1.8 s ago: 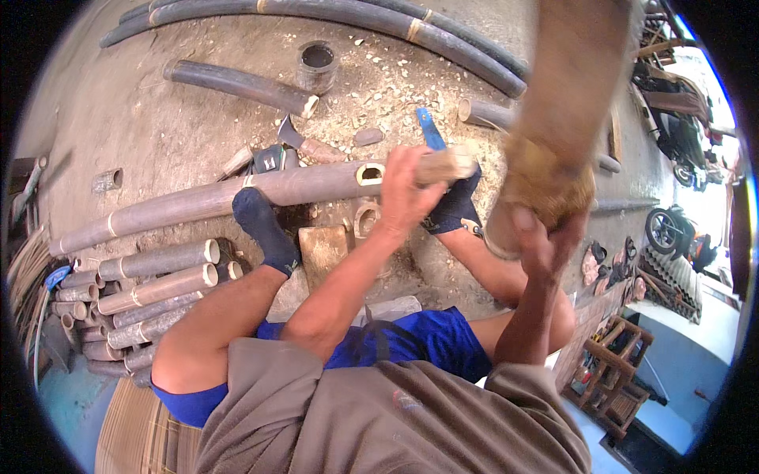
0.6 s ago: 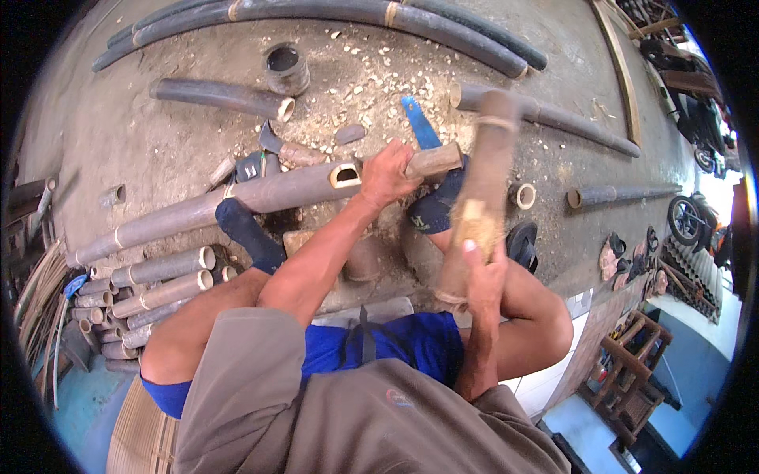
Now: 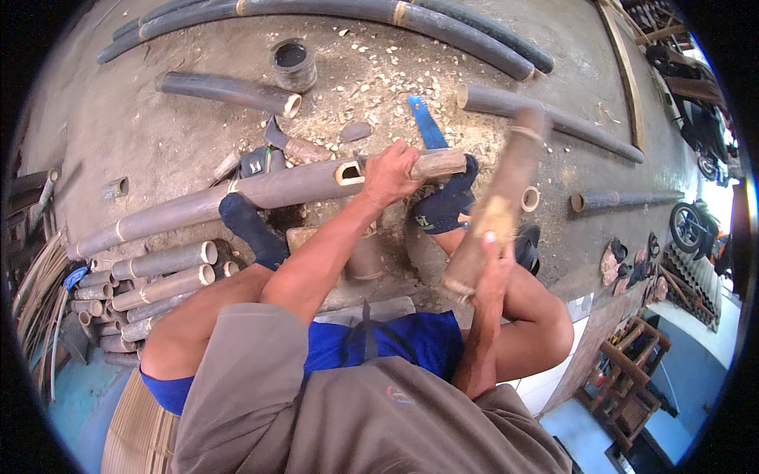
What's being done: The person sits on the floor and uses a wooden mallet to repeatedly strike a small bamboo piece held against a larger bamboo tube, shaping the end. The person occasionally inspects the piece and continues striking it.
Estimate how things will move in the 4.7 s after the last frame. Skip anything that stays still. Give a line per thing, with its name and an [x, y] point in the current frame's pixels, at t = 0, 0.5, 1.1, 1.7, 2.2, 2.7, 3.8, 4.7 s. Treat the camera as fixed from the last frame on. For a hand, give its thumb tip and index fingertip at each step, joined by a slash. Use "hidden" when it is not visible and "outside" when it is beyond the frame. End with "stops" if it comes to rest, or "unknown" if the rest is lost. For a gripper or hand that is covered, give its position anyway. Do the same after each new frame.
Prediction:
thick bamboo mallet: [497, 206] [506, 200] [489, 192] [396, 200] [256, 191] [132, 210] [541, 225] [563, 210]
wooden-handled chisel: [421, 166] [220, 85] [234, 63] [283, 165] [294, 188] [291, 185] [448, 177] [431, 167]
left hand: [419, 177]/[413, 160] [237, 68]/[222, 78] [248, 46]/[241, 51] [297, 153]/[299, 159] [302, 164]/[303, 164] [308, 170]/[313, 176] [449, 193]/[437, 167] [434, 184]/[424, 163]
right hand: [482, 232]/[483, 222] [497, 228]/[497, 215] [465, 236]/[481, 216] [391, 265]/[432, 205] [317, 217]/[252, 164] [181, 233]/[132, 164] [508, 282]/[526, 253] [516, 259]/[523, 214]

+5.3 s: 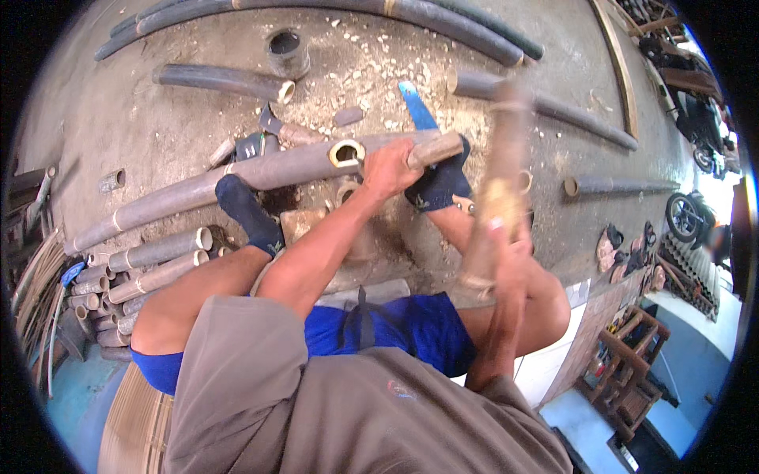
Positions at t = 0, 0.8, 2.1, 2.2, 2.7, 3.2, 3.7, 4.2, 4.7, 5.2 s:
thick bamboo mallet: [499, 190] [492, 186] [356, 80] [481, 104] [508, 181] [511, 138] [513, 159] stops
wooden-handled chisel: [419, 155] [296, 121] [406, 170] [436, 166] [361, 107] [237, 117] [235, 125] stops
long bamboo pole with a hole: [235, 177] [235, 177] [235, 177] [235, 177] [235, 177] [235, 177] [229, 180] [232, 176] [239, 188] [245, 190]
short notched bamboo support: [355, 219] [355, 219] [355, 219] [355, 219] [355, 219] [355, 219] [355, 219] [356, 143] stops
left hand: [418, 172]/[413, 152] [324, 115]/[317, 117] [430, 170]/[414, 153] [449, 178]/[433, 151] [375, 120]/[355, 108] [238, 132]/[227, 112] [316, 153]/[300, 123] [323, 183]/[318, 140] [335, 192]/[318, 149] [343, 192]/[325, 150]
right hand: [494, 218]/[511, 196] [481, 215]/[506, 187] [376, 152]/[382, 34] [461, 169]/[519, 92] [506, 196]/[503, 186] [492, 157]/[528, 146] [351, 223]/[380, 213] [351, 191]/[378, 179] [302, 137]/[314, 125] [297, 125]/[305, 122]

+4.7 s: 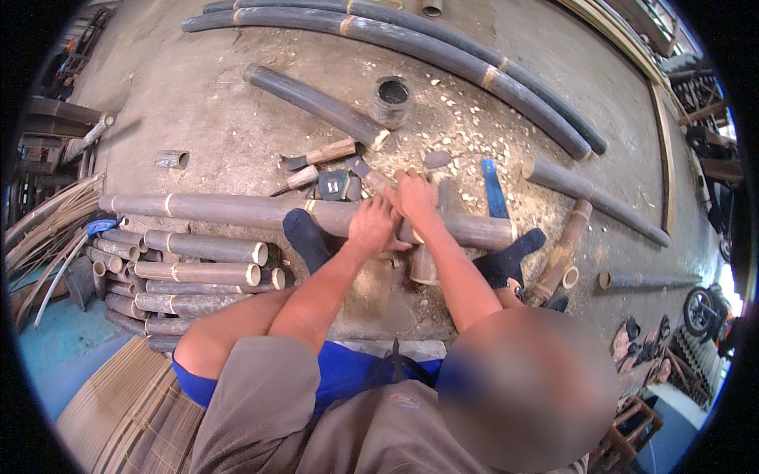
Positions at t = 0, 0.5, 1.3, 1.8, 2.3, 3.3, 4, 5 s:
curved carving knife: [378, 181] [393, 171] [468, 241] [419, 275] [462, 251] [428, 263] [417, 262] [461, 234]
left hand: [403, 248]/[398, 203] [411, 249]/[405, 206] [408, 248]/[404, 203] [416, 250]/[414, 209] [446, 239]/[418, 209] [413, 244]/[414, 204] [405, 237]/[407, 208] [437, 238]/[416, 210]
right hand: [385, 187]/[399, 178] [388, 176]/[393, 174] [457, 229]/[459, 218] [402, 263]/[408, 260] [446, 265]/[446, 258] [412, 273]/[422, 267] [398, 255]/[398, 261] [445, 246]/[450, 235]

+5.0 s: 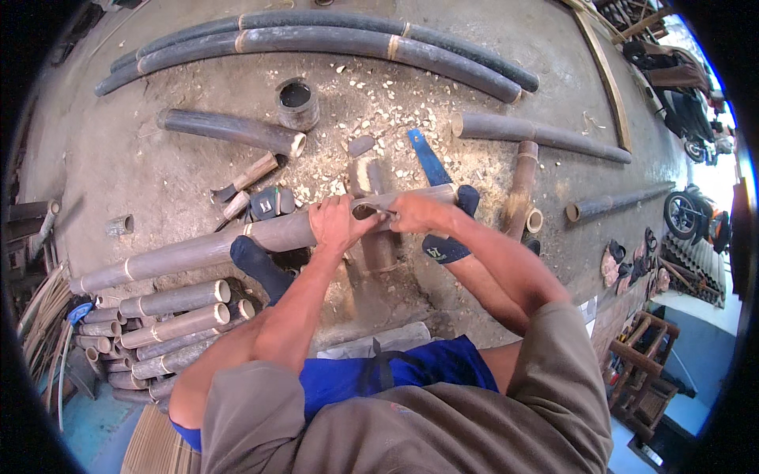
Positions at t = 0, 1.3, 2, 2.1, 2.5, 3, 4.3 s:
curved carving knife: [397, 216] [415, 224] [334, 195] [337, 192] [384, 180] [375, 173] [366, 184]
left hand: [381, 224]/[353, 202] [372, 210]/[351, 173] [293, 191]/[331, 180] [296, 190]/[335, 181] [370, 150]/[390, 184] [369, 143]/[372, 184] [345, 157]/[373, 181]
right hand: [391, 229]/[394, 217] [401, 228]/[404, 189] [278, 190]/[282, 181] [281, 191]/[288, 183] [366, 132]/[369, 134] [367, 126]/[371, 125] [329, 145]/[336, 147]

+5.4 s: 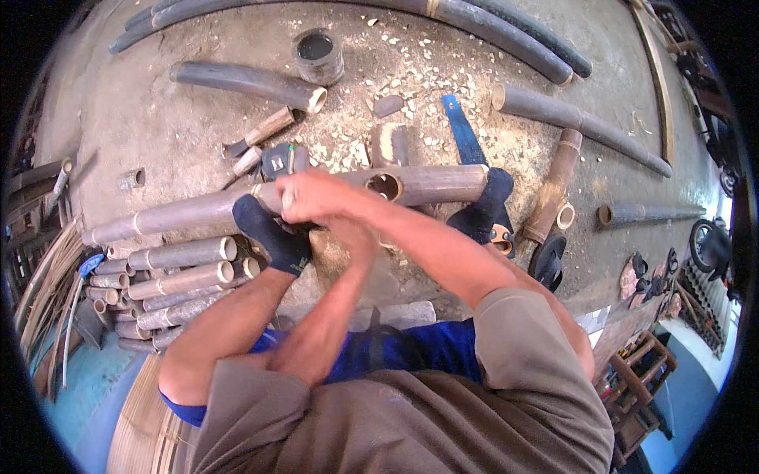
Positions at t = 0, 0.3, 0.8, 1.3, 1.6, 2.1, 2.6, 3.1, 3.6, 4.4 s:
curved carving knife: [326, 213] [385, 141] [386, 143] [440, 197] [401, 145] [372, 157] [434, 194] [366, 160] [420, 157] [403, 130]
left hand: [327, 181]/[347, 169] [360, 113]/[394, 142] [359, 117]/[396, 140] [462, 173]/[432, 198] [402, 112]/[403, 156] [342, 141]/[379, 149] [452, 168]/[425, 202] [348, 143]/[370, 165] [423, 123]/[418, 146] [381, 214]/[371, 163]
right hand: [286, 211]/[284, 193] [348, 97]/[351, 95] [341, 110]/[343, 112] [472, 157]/[469, 153] [399, 92]/[401, 95] [319, 130]/[327, 125] [473, 151]/[470, 154] [312, 116]/[317, 121] [430, 168]/[437, 142] [387, 120]/[393, 114]

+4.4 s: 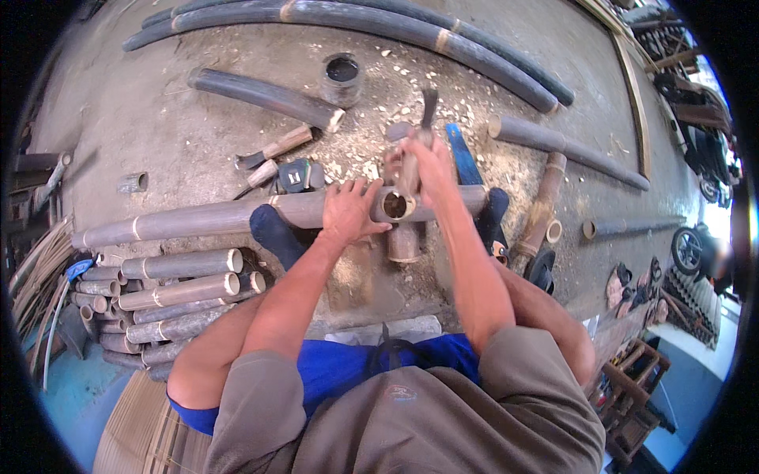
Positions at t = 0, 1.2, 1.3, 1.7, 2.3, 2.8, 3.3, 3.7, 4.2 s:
curved carving knife: [415, 150] [433, 225] [432, 216] [414, 238] [395, 248] [366, 225] [368, 227] [380, 229] [424, 240]
left hand: [387, 231]/[378, 183] [417, 216]/[388, 193] [416, 214]/[387, 192] [384, 230]/[366, 187] [381, 224]/[373, 184] [380, 208]/[375, 186] [379, 208]/[376, 188] [386, 209]/[370, 187] [408, 212]/[372, 189]
right hand: [402, 140]/[406, 136] [425, 239]/[420, 229] [428, 231]/[422, 220] [412, 249]/[410, 236] [386, 254]/[394, 249] [359, 200]/[354, 207] [360, 209]/[358, 216] [376, 210]/[373, 215] [409, 235]/[407, 238]

